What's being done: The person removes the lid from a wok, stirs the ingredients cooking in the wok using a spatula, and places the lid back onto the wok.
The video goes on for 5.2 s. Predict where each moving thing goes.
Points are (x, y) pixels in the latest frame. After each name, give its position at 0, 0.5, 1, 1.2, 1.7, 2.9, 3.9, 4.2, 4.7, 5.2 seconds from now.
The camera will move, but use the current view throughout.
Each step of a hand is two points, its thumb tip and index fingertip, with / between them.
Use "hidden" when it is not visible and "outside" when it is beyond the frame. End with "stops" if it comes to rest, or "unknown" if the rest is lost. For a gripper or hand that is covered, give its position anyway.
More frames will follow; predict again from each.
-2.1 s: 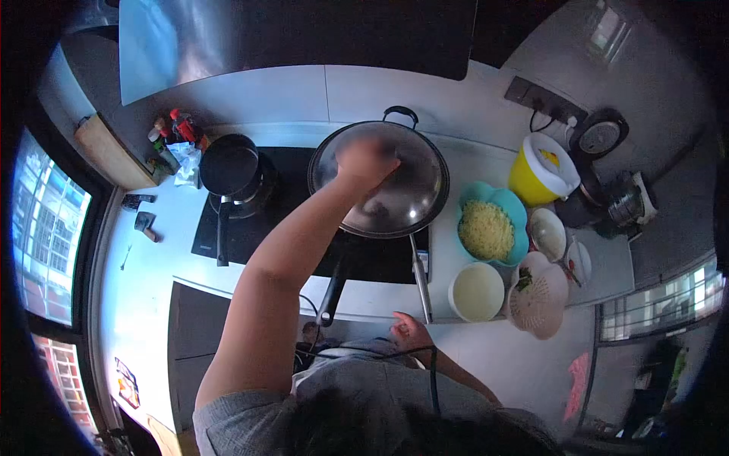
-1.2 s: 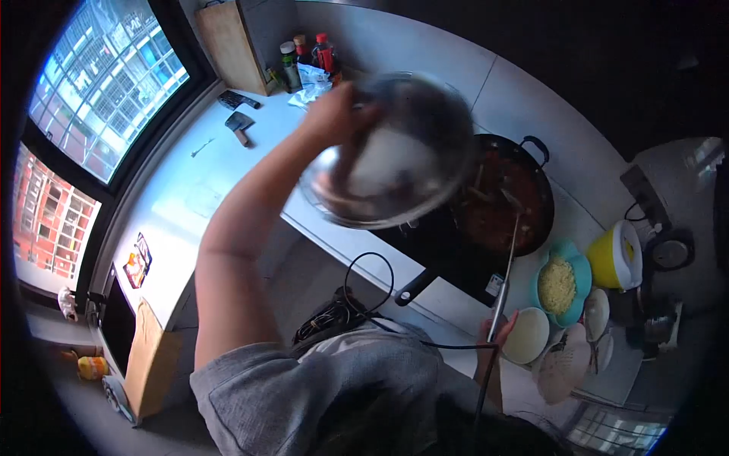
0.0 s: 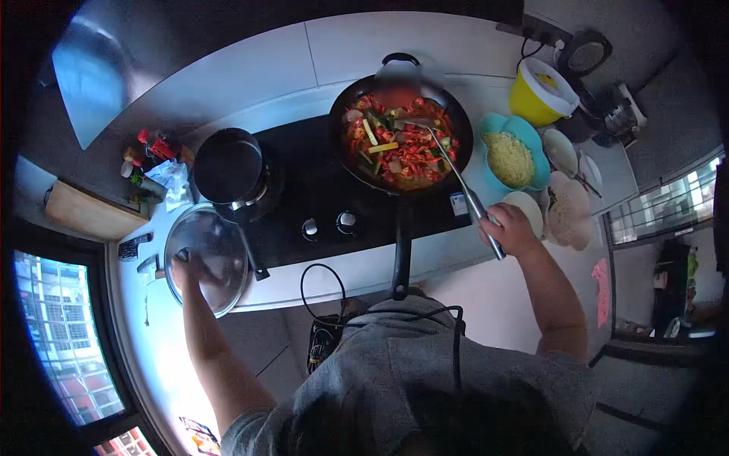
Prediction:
long metal spatula: (458, 177) (513, 97) (485, 83) (475, 84) (502, 106) (472, 181) (465, 160) (455, 196) (466, 183) (460, 172)
left hand: (191, 251)/(176, 258) (207, 270)/(189, 265) (412, 248)/(394, 236) (412, 251)/(400, 249) stops
right hand: (485, 231)/(481, 217) (555, 96)/(554, 98) (496, 46)/(506, 51) (496, 60)/(500, 68) (542, 125)/(544, 116) (519, 234)/(514, 227) (511, 223)/(504, 211) (500, 249)/(493, 243) (511, 231)/(503, 221) (509, 225)/(497, 219)

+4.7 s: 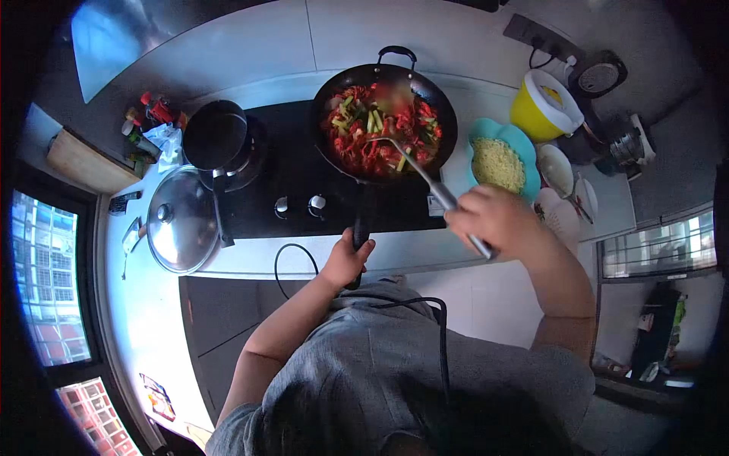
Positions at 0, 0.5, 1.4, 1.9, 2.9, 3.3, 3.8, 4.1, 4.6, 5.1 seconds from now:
long metal spatula: (426, 178) (421, 166) (451, 167) (440, 186) (400, 133) (391, 192) (380, 184) (407, 104) (439, 97) (381, 119)
right hand: (466, 235)/(456, 222) (466, 228)/(452, 219) (488, 231)/(480, 217) (469, 257)/(461, 247) (431, 190)/(423, 175) (446, 251)/(428, 243) (431, 240)/(418, 226) (457, 96)/(459, 96) (483, 76)/(484, 86) (414, 169)/(402, 161)

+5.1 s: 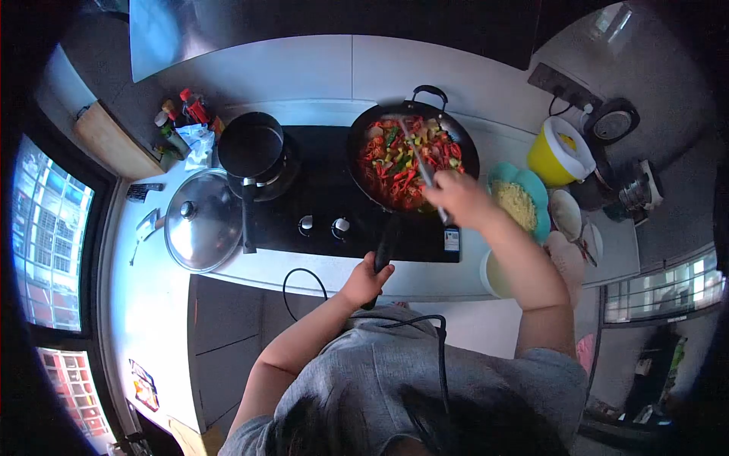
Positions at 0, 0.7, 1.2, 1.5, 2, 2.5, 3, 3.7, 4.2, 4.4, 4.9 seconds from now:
long metal spatula: (416, 154) (434, 168) (437, 167) (453, 176) (471, 188) (469, 188) (462, 208) (464, 208) (462, 218) (446, 213) (466, 211)
right hand: (441, 203)/(430, 195) (451, 227)/(441, 214) (456, 226)/(446, 212) (460, 233)/(454, 218) (483, 239)/(489, 229) (480, 233)/(486, 221) (483, 260)/(478, 247) (499, 269)/(491, 256) (508, 277)/(498, 262) (485, 266)/(477, 255) (512, 257)/(505, 242)

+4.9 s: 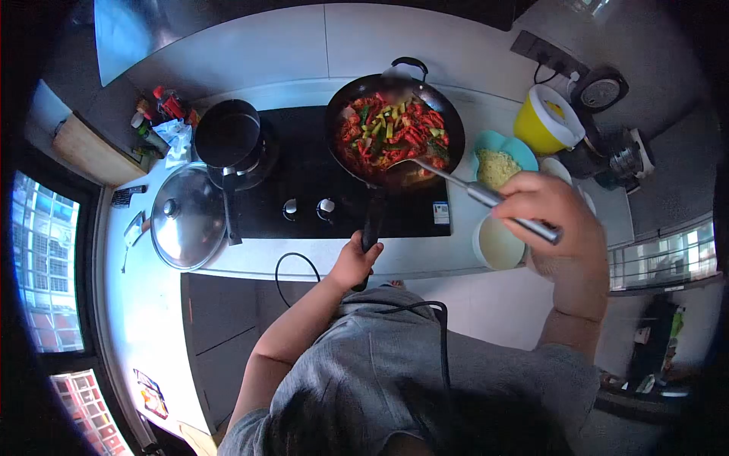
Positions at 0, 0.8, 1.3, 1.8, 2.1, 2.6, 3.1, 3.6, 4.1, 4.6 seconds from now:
long metal spatula: (453, 180) (471, 149) (466, 121) (428, 130) (416, 114) (391, 137) (388, 140) (380, 133) (443, 112) (421, 115)
right hand: (506, 228)/(498, 212) (523, 180)/(515, 170) (505, 147)/(499, 137) (464, 154)/(461, 137) (455, 128)/(455, 111) (414, 160)/(411, 146) (409, 162)/(404, 146) (400, 140)/(403, 126) (492, 99)/(495, 103) (452, 105)/(456, 111)

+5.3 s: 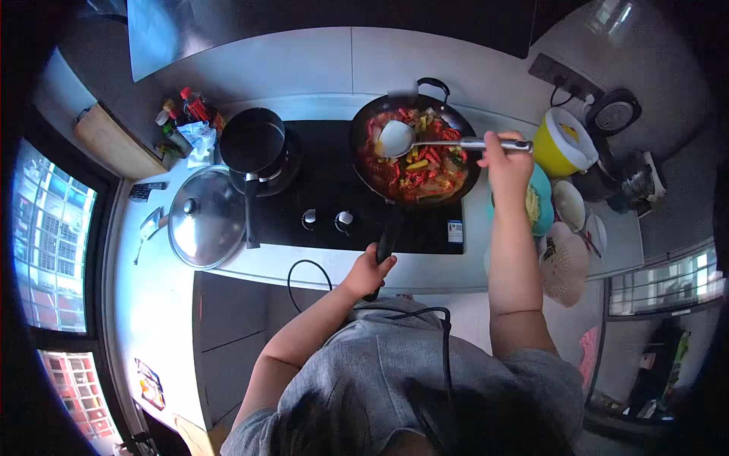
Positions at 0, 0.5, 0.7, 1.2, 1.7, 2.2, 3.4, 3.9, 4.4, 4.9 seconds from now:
long metal spatula: (450, 144) (451, 133) (453, 135) (443, 139) (433, 161) (444, 150) (501, 206) (477, 167) (424, 139) (393, 124)
right hand: (481, 133)/(484, 140) (486, 121)/(488, 131) (487, 125)/(489, 134) (458, 171)/(461, 160) (449, 216)/(442, 205) (447, 198)/(442, 185) (556, 245)/(559, 231) (517, 171)/(521, 157) (421, 116)/(440, 108) (383, 91)/(400, 89)

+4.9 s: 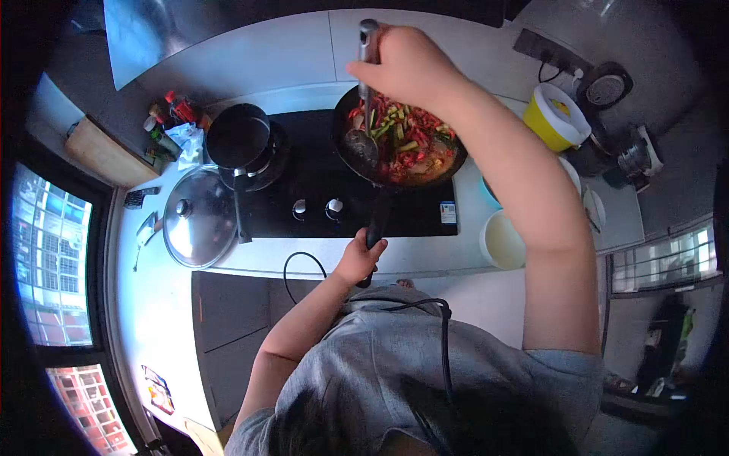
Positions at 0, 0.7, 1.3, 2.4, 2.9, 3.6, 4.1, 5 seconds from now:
long metal spatula: (367, 103) (416, 87) (444, 139) (435, 177) stops
right hand: (353, 70)/(372, 68) (438, 76)/(444, 81) (463, 200)/(464, 188) (427, 246)/(435, 231) stops

